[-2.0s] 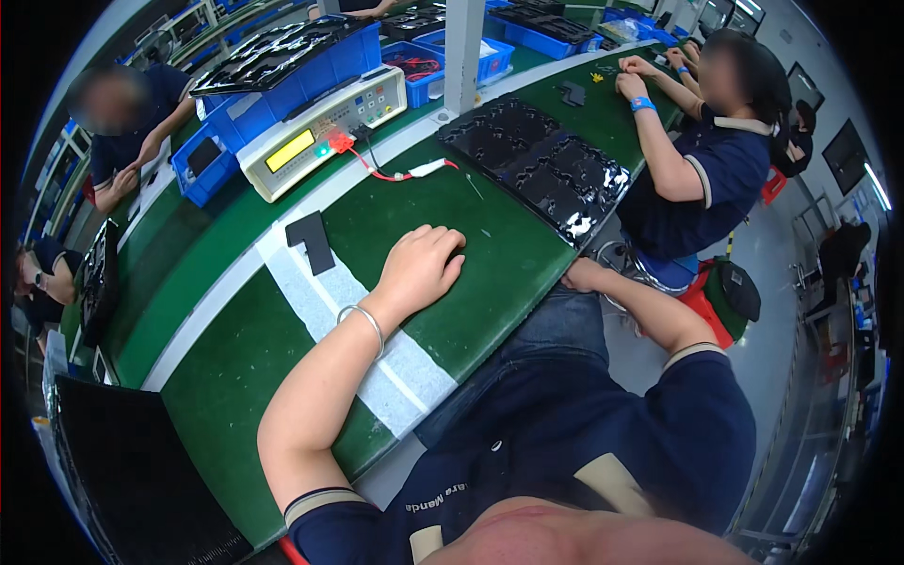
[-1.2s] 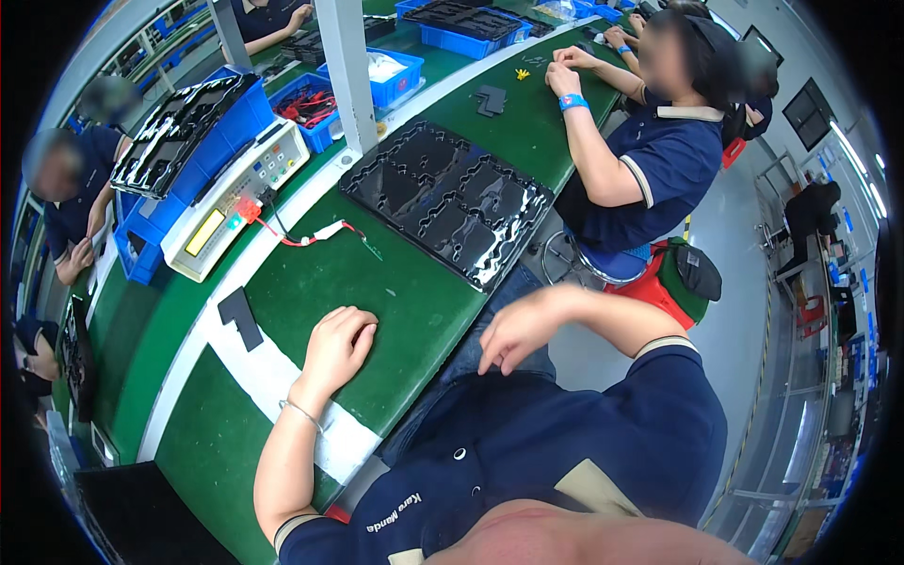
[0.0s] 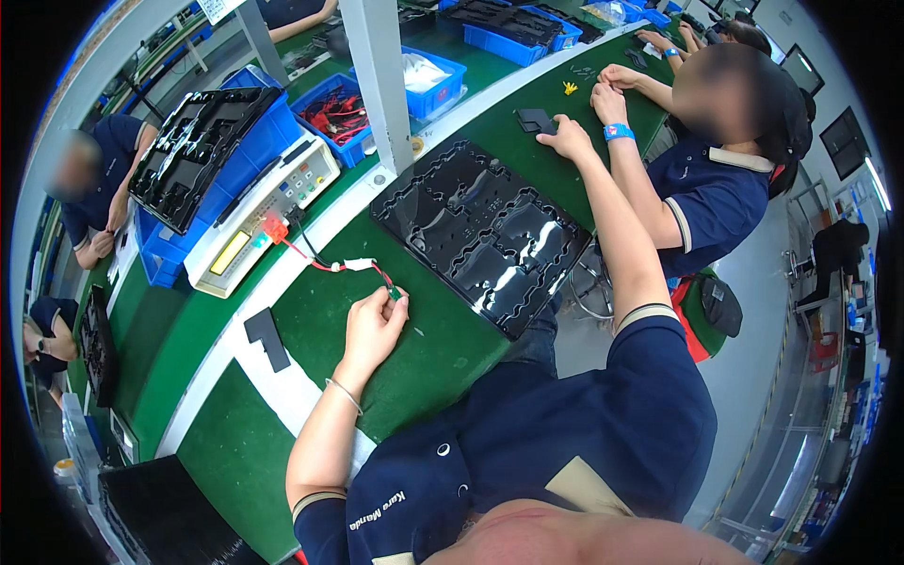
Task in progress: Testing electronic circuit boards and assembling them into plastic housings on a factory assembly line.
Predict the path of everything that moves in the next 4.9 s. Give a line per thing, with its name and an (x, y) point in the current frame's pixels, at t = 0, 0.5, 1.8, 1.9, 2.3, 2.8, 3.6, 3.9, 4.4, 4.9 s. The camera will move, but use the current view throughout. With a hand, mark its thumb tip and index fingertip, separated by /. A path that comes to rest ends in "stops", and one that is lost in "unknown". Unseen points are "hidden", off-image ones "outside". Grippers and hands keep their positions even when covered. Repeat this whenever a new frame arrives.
green test circuit board with wires: (395, 294) (391, 304) (360, 311) (359, 310) (362, 302) (362, 312) (350, 324) stops
black L-shaped plastic housing: (535, 120) (540, 128) (415, 306) (415, 307) (462, 292) (412, 291) (363, 293) stops
black L-shaped plastic housing: hidden hidden (391, 301) (392, 301) (389, 329) stops
left hand: (405, 301)/(398, 308) (399, 311)/(404, 308) (376, 314)/(385, 310) (375, 312)/(384, 308) (375, 300)/(384, 297) (382, 300)/(380, 315) (373, 320)/(387, 339) stops
right hand: (540, 142)/(556, 119) (549, 151)/(563, 140) (448, 318)/(444, 286) (449, 314)/(452, 292) (477, 296)/(472, 285) (440, 301)/(416, 268) (387, 315)/(368, 269) stops

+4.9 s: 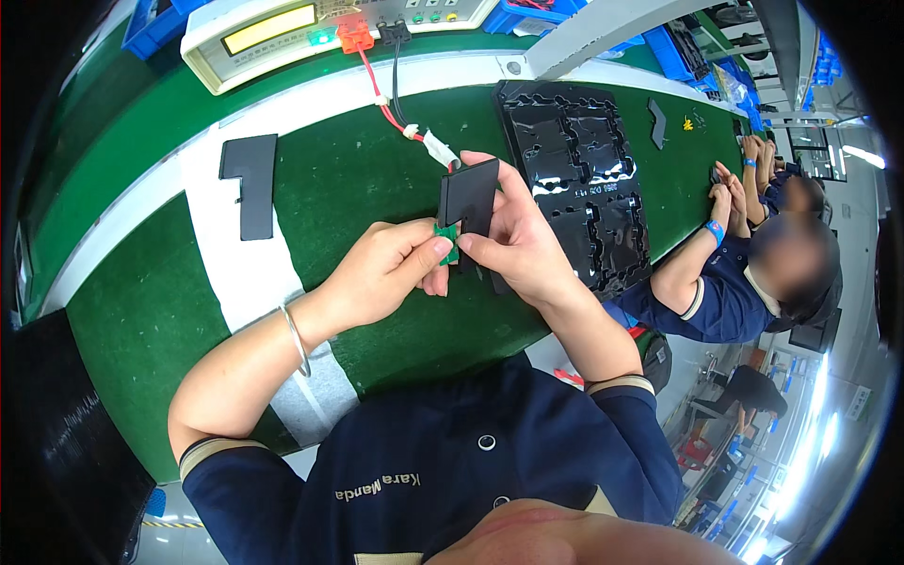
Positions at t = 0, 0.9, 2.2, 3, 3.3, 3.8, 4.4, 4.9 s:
green test circuit board with wires: (446, 243) (443, 241) (436, 237) (434, 241) (436, 241) (436, 245) (430, 236) (419, 239)
black L-shaped plastic housing: (472, 202) (471, 206) (545, 134) stops
black L-shaped plastic housing: (500, 284) hidden (480, 240) (466, 199) (461, 199) (456, 202) (605, 130) (605, 118)
left hand: (448, 240)/(445, 266) (445, 240)/(440, 261) (438, 239)/(432, 262) (435, 238)/(437, 261) (437, 239)/(440, 259) (434, 240)/(438, 261) (431, 237)/(426, 262) (420, 236)/(418, 263)
right hand: (463, 244)/(464, 156) (468, 238)/(481, 148) (502, 277)/(493, 210) (457, 243)/(451, 172) (455, 239)/(456, 152) (453, 239)/(450, 154) (592, 165)/(624, 109) (596, 140)/(617, 102)

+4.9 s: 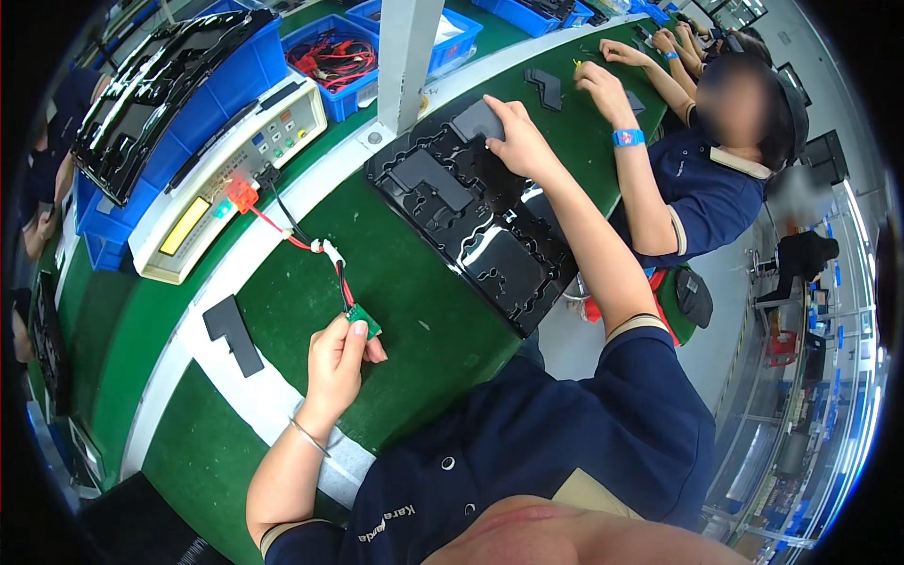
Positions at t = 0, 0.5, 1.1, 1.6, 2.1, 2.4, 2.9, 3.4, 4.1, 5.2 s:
black L-shaped plastic housing: (545, 86) (542, 80) (529, 102) (401, 274) (404, 289) (409, 279) (374, 262) (362, 283) (365, 283) (498, 230)
right hand: (489, 143)/(485, 98) (537, 98)/(565, 76) (542, 135)/(535, 108) (428, 291)/(417, 244) (433, 316)/(408, 257) (444, 298)/(422, 250) (387, 299)/(366, 260) (378, 315)/(348, 271) (381, 317)/(353, 278) (506, 260)/(505, 193)

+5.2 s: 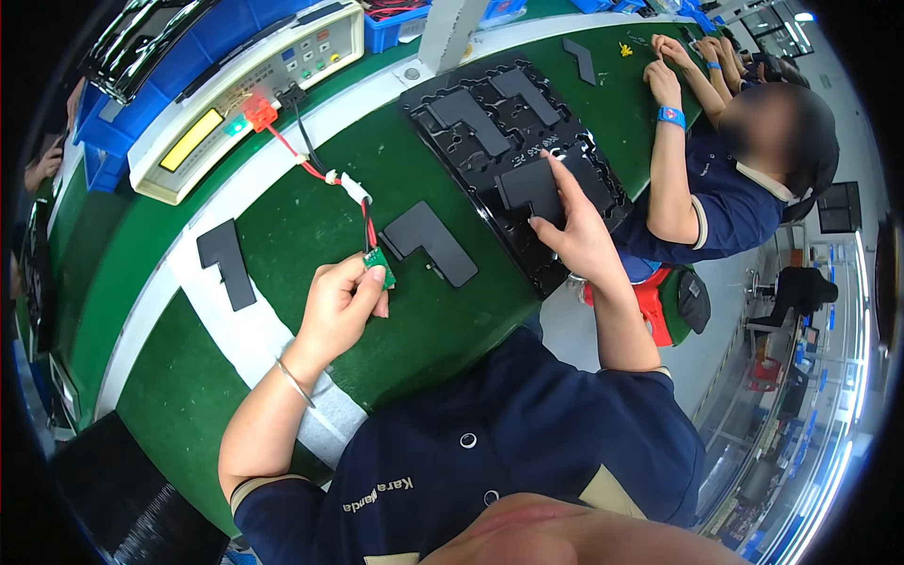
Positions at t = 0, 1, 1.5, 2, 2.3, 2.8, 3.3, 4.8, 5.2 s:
black L-shaped plastic housing: (525, 93) (525, 93) (525, 93) (525, 93) (525, 93) (525, 93) (525, 93) (525, 93) (547, 109)
black L-shaped plastic housing: (530, 188) (535, 211) (535, 211) (535, 211) (535, 211) (535, 211) (535, 211) (535, 211) (542, 225)
black L-shaped plastic housing: (429, 240) (425, 244) (422, 205) (390, 224) (388, 224) (385, 228) (381, 225) (570, 174) (587, 191)
left hand: (381, 267)/(381, 291) (378, 266)/(383, 287) (376, 264)/(382, 286) (378, 265)/(386, 287) (380, 264)/(388, 283) (380, 269)/(387, 291) (376, 265)/(381, 290) (359, 259)/(369, 281) (358, 260)/(369, 281)
right hand: (533, 221)/(543, 153) (461, 266)/(430, 214) (420, 246)/(410, 201) (395, 263)/(379, 222) (394, 263)/(377, 222) (396, 268)/(373, 226) (389, 267)/(369, 231) (605, 197)/(633, 177) (572, 259)/(566, 247)

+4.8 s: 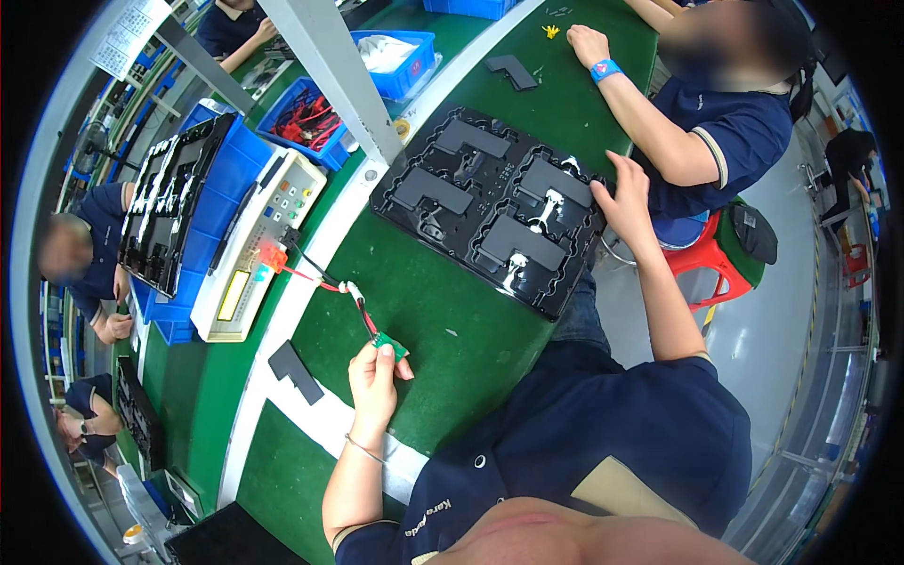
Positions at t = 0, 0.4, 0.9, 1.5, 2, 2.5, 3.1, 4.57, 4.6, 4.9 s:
green test circuit board with wires: (391, 347) (390, 348) (390, 346) (390, 346) (393, 347) (392, 352) (395, 350) (382, 326) stops
black L-shaped plastic housing: (429, 191) (444, 192) (462, 206) (479, 117) outside hidden hidden hidden hidden hidden
black L-shaped plastic housing: (470, 138) (488, 143) (495, 148) (511, 62) outside hidden hidden hidden hidden hidden
black L-shaped plastic housing: (520, 242) (532, 252) (558, 252) (595, 158) outside hidden hidden hidden hidden hidden
black L-shaped plastic housing: (554, 182) (573, 192) (583, 184) (612, 92) outside hidden hidden hidden hidden hidden
black molded plastic tray: (494, 201) (511, 207) (522, 207) (549, 120) outside outside outside stops
left hand: (385, 343)/(402, 357) (385, 344)/(402, 357) (385, 342)/(401, 356) (387, 343)/(401, 358) (391, 346)/(400, 362) (392, 355)/(402, 370) (393, 351)/(403, 368) (381, 326)/(392, 338) stops
right hand: (597, 186)/(613, 153) (583, 266)/(578, 255) (592, 290)/(585, 277) (637, 202)/(627, 181) outside outside outside (490, 213)/(482, 198) (491, 209)/(483, 195) (489, 198)/(480, 189)

